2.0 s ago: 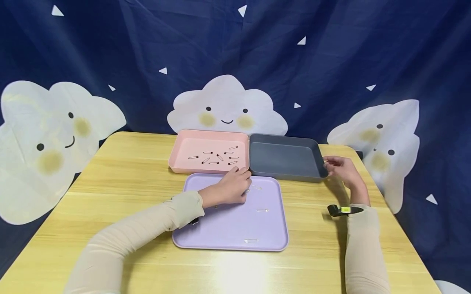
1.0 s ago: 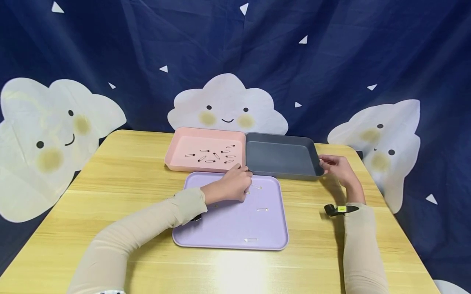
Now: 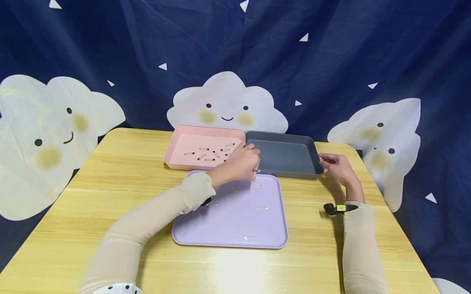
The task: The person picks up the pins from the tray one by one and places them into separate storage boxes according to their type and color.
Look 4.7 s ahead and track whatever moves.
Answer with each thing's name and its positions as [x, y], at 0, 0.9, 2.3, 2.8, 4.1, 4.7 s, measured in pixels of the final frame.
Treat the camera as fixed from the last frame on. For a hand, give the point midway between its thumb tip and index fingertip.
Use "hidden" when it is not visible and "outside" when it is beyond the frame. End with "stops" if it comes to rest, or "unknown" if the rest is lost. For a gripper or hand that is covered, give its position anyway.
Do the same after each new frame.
gold safety pin: [257, 171] [267, 146] [260, 160] stops
left hand: [251, 173] [262, 148] [258, 151] [257, 153] [254, 185] [255, 186]

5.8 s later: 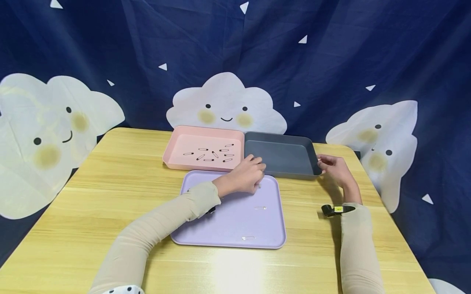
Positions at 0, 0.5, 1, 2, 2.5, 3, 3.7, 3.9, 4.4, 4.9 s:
gold safety pin: [258, 185] [264, 168] [267, 154] [264, 150] [261, 150] stops
left hand: [254, 184] [258, 168] [261, 153] [259, 150] [257, 150] [259, 150] [255, 149] [253, 152] [241, 166] [234, 178]

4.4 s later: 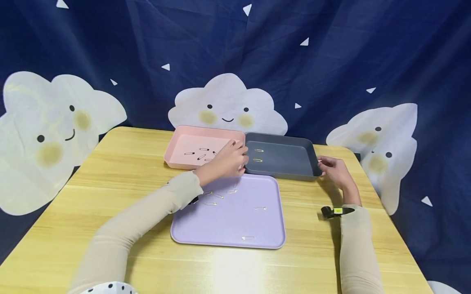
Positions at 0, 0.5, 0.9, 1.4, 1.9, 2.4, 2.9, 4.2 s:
gold safety pin: [237, 182] hidden hidden hidden [244, 190] [245, 189] [247, 188] [265, 158]
left hand: [241, 167] [235, 178] [233, 185] [235, 190] [237, 190] [238, 190] [241, 188] [257, 159]

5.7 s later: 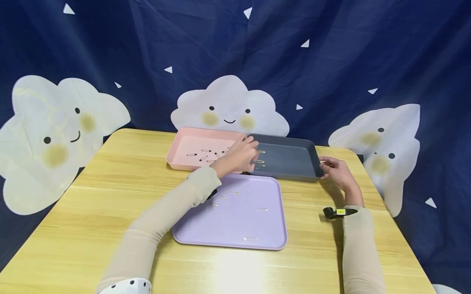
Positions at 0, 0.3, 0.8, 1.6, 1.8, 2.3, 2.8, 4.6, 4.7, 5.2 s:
gold safety pin: [235, 194] [235, 194] [235, 194] [237, 194] [237, 194] [237, 193] [241, 192] [280, 151] [280, 151] [281, 156]
left hand: [250, 164] [244, 168] [238, 181] [231, 194] [231, 194] [232, 195] [237, 192] [274, 151] [274, 152] [275, 157]

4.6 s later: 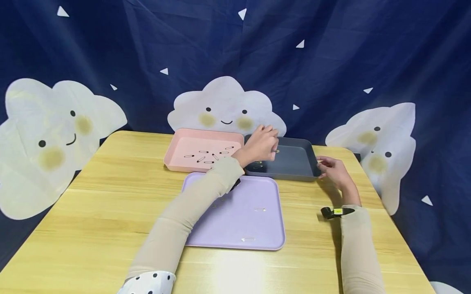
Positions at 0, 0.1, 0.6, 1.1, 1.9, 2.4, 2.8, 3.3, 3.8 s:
gold safety pin: [277, 151] [277, 152] [278, 156] [277, 160] [272, 167] stops
left hand: [271, 151] [271, 152] [272, 157] [271, 161] [267, 159] [261, 164] [261, 178] [259, 201] [257, 210]

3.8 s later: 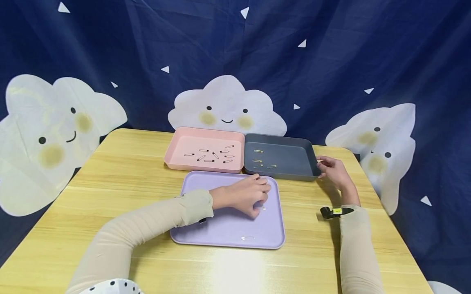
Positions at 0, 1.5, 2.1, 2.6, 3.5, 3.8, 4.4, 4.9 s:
gold safety pin: [261, 209] [266, 203] [275, 169] [278, 153] [278, 153] [276, 156] [273, 160] [272, 157]
left hand: [257, 209] [259, 201] [268, 168] [271, 153] [272, 155] [271, 157] stops

